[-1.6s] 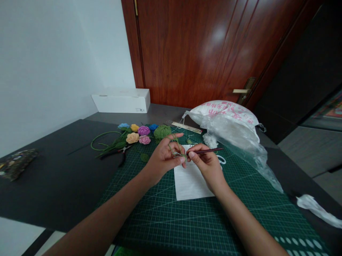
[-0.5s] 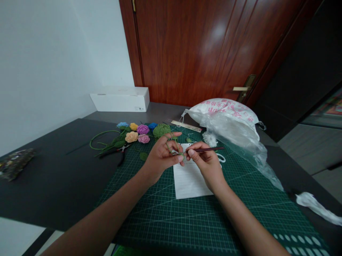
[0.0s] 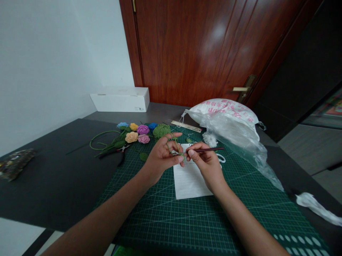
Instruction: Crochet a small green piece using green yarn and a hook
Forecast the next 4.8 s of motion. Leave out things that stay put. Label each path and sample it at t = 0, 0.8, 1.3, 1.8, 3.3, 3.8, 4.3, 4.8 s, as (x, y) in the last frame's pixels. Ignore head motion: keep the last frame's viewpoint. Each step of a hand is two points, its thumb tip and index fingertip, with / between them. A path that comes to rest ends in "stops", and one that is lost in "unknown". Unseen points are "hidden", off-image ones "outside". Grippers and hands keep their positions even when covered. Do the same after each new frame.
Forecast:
crochet hook with dark red handle: (199, 151) (203, 152) (206, 155) (207, 156) (211, 150) (222, 160) (220, 179) (204, 185)
left hand: (186, 159)/(181, 135) (187, 162)/(183, 135) (189, 167)/(182, 132) (189, 169)/(185, 135) (189, 165)/(183, 136) stops
right hand: (187, 150)/(188, 152) (192, 150)/(190, 154) (196, 154)/(195, 155) (195, 155)/(194, 156) (209, 150)/(204, 152) (206, 160)/(201, 158) (195, 167)/(195, 166) (190, 168)/(190, 176)

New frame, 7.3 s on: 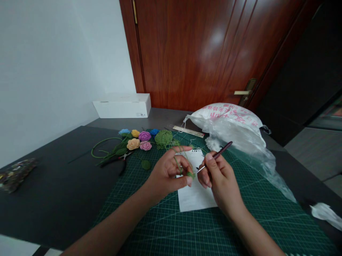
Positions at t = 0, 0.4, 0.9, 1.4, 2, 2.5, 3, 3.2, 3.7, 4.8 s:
crochet hook with dark red handle: (213, 158) (206, 162) (210, 163) (219, 169) (219, 172) (219, 169) (215, 160) (221, 162) (229, 167) (224, 186)
small green crochet piece in progress: (190, 176) (192, 174) (190, 172) (191, 175) (190, 176) (192, 176) (190, 172) (189, 171) (188, 172) (185, 170)
left hand: (197, 183)/(191, 151) (196, 181)/(191, 150) (194, 180)/(186, 142) (195, 183)/(187, 142) (194, 182)/(190, 144) (194, 181)/(190, 144) (194, 180)/(184, 145) (193, 178)/(183, 145) stops
right hand: (206, 153)/(206, 166) (202, 153)/(200, 165) (200, 164)/(200, 164) (203, 169)/(203, 169) (200, 171)/(199, 172) (202, 168)/(201, 168) (210, 162)/(210, 164) (213, 165)/(213, 166) (213, 170)/(213, 170) (201, 178)/(203, 176)

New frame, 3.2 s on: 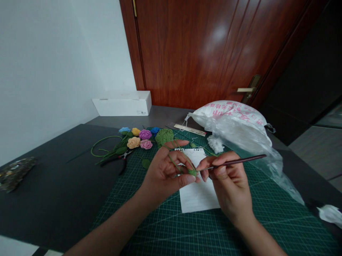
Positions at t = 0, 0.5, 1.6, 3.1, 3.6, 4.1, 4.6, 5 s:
crochet hook with dark red handle: (228, 164) (237, 169) (232, 189) (239, 176) (242, 186) (237, 199) (226, 210) (229, 209)
left hand: (197, 180)/(186, 145) (200, 182)/(187, 146) (197, 179)/(185, 145) (193, 176)/(193, 157) (193, 175)/(196, 159) (194, 175)/(189, 160) (199, 177)/(188, 153) (199, 180)/(186, 146)
right hand: (219, 166)/(219, 167) (220, 172)/(219, 172) (206, 180)/(209, 179) (214, 173)/(208, 176) (208, 178)/(206, 178) (202, 183)/(201, 182) (206, 185)/(200, 190) (206, 186)/(201, 187)

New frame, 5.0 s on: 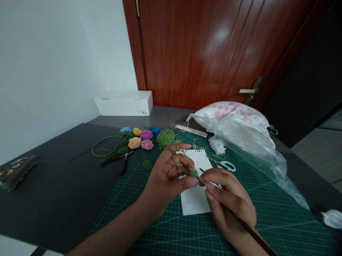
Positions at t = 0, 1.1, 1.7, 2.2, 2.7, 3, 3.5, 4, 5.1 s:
crochet hook with dark red handle: (233, 214) (235, 167) (219, 172) (235, 195) (227, 169) (223, 165) (230, 164) (230, 162) (252, 191)
small green crochet piece in progress: (193, 174) (196, 176) (196, 177) (199, 181) (194, 184) (193, 182) (198, 177) (198, 178) (194, 174)
left hand: (202, 183)/(188, 147) (200, 182)/(186, 134) (200, 180)/(188, 138) (201, 184)/(198, 150) (202, 189)/(199, 150) (202, 189)/(198, 151) (203, 182)/(191, 144) (202, 183)/(192, 147) (202, 179)/(191, 155)
right hand: (209, 189)/(204, 191) (225, 165)/(218, 172) (208, 168)/(211, 176) (206, 181)/(206, 186) (226, 167)/(222, 173) (223, 163)/(217, 171) (218, 166)/(212, 165) (225, 165)/(218, 167) (216, 183)/(211, 181)

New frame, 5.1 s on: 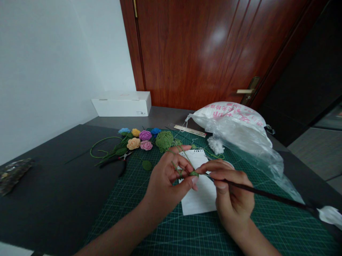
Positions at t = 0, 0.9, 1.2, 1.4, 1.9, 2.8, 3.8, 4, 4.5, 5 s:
crochet hook with dark red handle: (251, 190) (238, 206) (235, 214) (236, 205) (218, 176) (210, 215) (212, 165) (216, 166) (220, 166) (223, 166)
small green crochet piece in progress: (194, 174) (191, 174) (190, 174) (190, 173) (190, 174) (196, 172) (196, 181) (195, 175) (196, 182) (199, 186)
left hand: (202, 179)/(191, 155) (192, 175)/(193, 154) (197, 177)/(192, 152) (194, 175)/(191, 154) (190, 175)/(188, 157) (199, 173)/(183, 141) (199, 182)/(196, 149) (203, 184)/(196, 149) (203, 185)/(197, 147) (204, 189)/(202, 155)
right hand: (216, 182)/(211, 181) (205, 185)/(199, 185) (201, 187)/(198, 188) (203, 186)/(201, 186) (206, 172)/(206, 176) (197, 181)/(196, 192) (210, 160)/(206, 170) (209, 163)/(208, 173) (218, 165)/(210, 171) (221, 160)/(218, 173)

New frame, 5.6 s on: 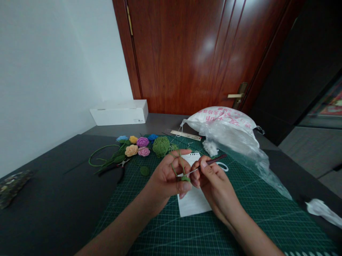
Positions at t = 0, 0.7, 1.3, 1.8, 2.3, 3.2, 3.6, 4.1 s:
crochet hook with dark red handle: (205, 164) (203, 164) (204, 163) (202, 166) (203, 167) (217, 212) (217, 170) (207, 167)
small green crochet piece in progress: (185, 178) (187, 173) (189, 175) (185, 172) (185, 169) (190, 180) (187, 182) (188, 173)
left hand: (195, 187)/(188, 153) (190, 172)/(192, 155) (191, 174)/(193, 160) (190, 171)/(181, 146) (188, 172)/(181, 149) (193, 179)/(189, 152) (188, 184)/(190, 150) (191, 175)/(186, 148)
right hand: (201, 159)/(201, 172) (199, 158)/(197, 170) (198, 158)/(196, 173) (199, 160)/(198, 173) (198, 161)/(198, 173) (191, 184)/(189, 187) (215, 170)/(209, 171) (198, 166)/(194, 168)

